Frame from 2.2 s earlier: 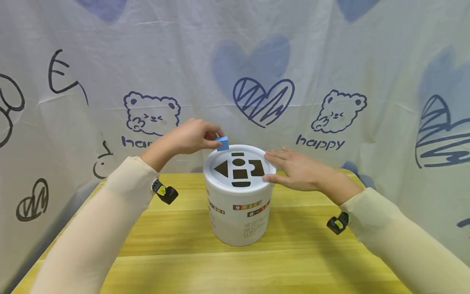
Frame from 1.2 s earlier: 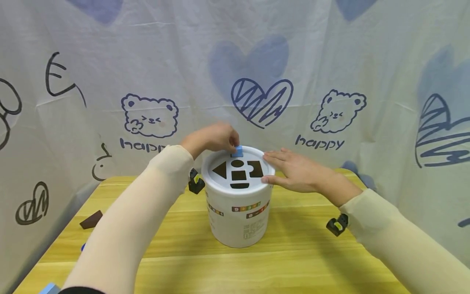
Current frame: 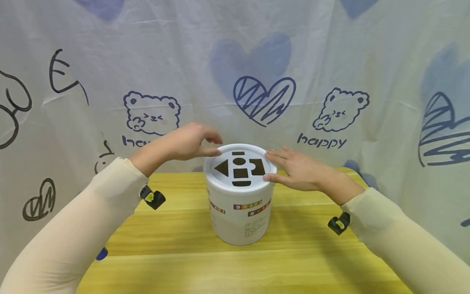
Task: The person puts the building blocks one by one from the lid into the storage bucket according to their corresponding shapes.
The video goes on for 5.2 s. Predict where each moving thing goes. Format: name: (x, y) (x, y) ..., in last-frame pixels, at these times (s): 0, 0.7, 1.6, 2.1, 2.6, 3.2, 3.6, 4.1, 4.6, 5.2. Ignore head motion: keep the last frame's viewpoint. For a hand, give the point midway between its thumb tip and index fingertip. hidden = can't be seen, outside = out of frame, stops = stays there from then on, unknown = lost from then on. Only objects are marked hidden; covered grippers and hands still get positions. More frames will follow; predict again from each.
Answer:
dark blue cylinder block: (101, 253) (101, 253) (101, 253) (101, 253) (91, 254) (98, 253) (109, 241) (123, 227) (146, 196) (187, 167)
left hand: (220, 151) (181, 174) (120, 215) (104, 230) (109, 238) (114, 235) (124, 225) (144, 206) (163, 183) (195, 161)

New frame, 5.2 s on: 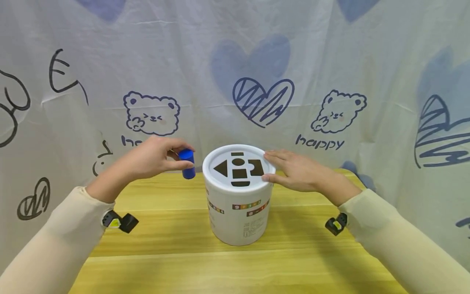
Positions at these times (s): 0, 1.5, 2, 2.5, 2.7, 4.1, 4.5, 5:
dark blue cylinder block: (187, 164) (239, 154) (240, 157) hidden hidden hidden hidden hidden
left hand: (195, 160) (242, 152) (242, 159) (236, 153) (227, 152) (145, 176) (127, 187) (113, 199)

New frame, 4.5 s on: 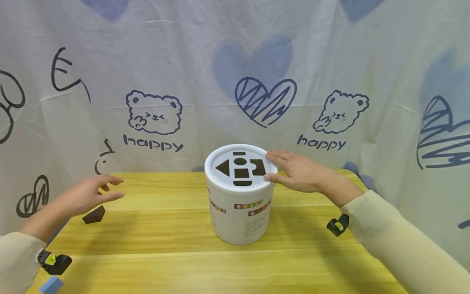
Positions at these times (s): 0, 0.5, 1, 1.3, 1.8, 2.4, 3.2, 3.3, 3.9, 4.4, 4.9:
dark brown triangular block: (95, 216) (95, 216) (97, 214) (100, 212) (107, 213) (125, 199) (157, 175) (163, 171) (193, 162) (218, 158) (228, 162)
left hand: (129, 186) (115, 198) (106, 207) (106, 208) (120, 210) (135, 197) (163, 173) (169, 170) (196, 161) (220, 158) (228, 164)

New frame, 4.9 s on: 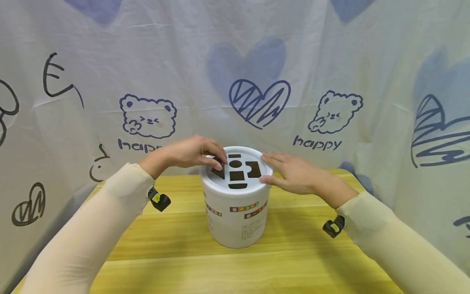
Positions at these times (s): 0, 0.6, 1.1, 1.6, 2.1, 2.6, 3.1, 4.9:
left hand: (223, 166) (222, 170) (206, 170) (177, 174) (151, 188) (122, 212) (98, 239) unknown

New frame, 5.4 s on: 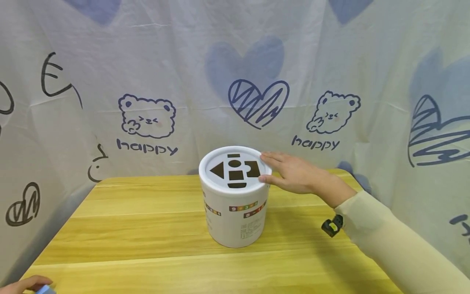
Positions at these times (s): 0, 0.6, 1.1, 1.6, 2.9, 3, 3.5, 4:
light blue rectangular block: hidden (65, 261) (89, 233) (119, 201) (204, 146) (209, 144) (225, 141) hidden

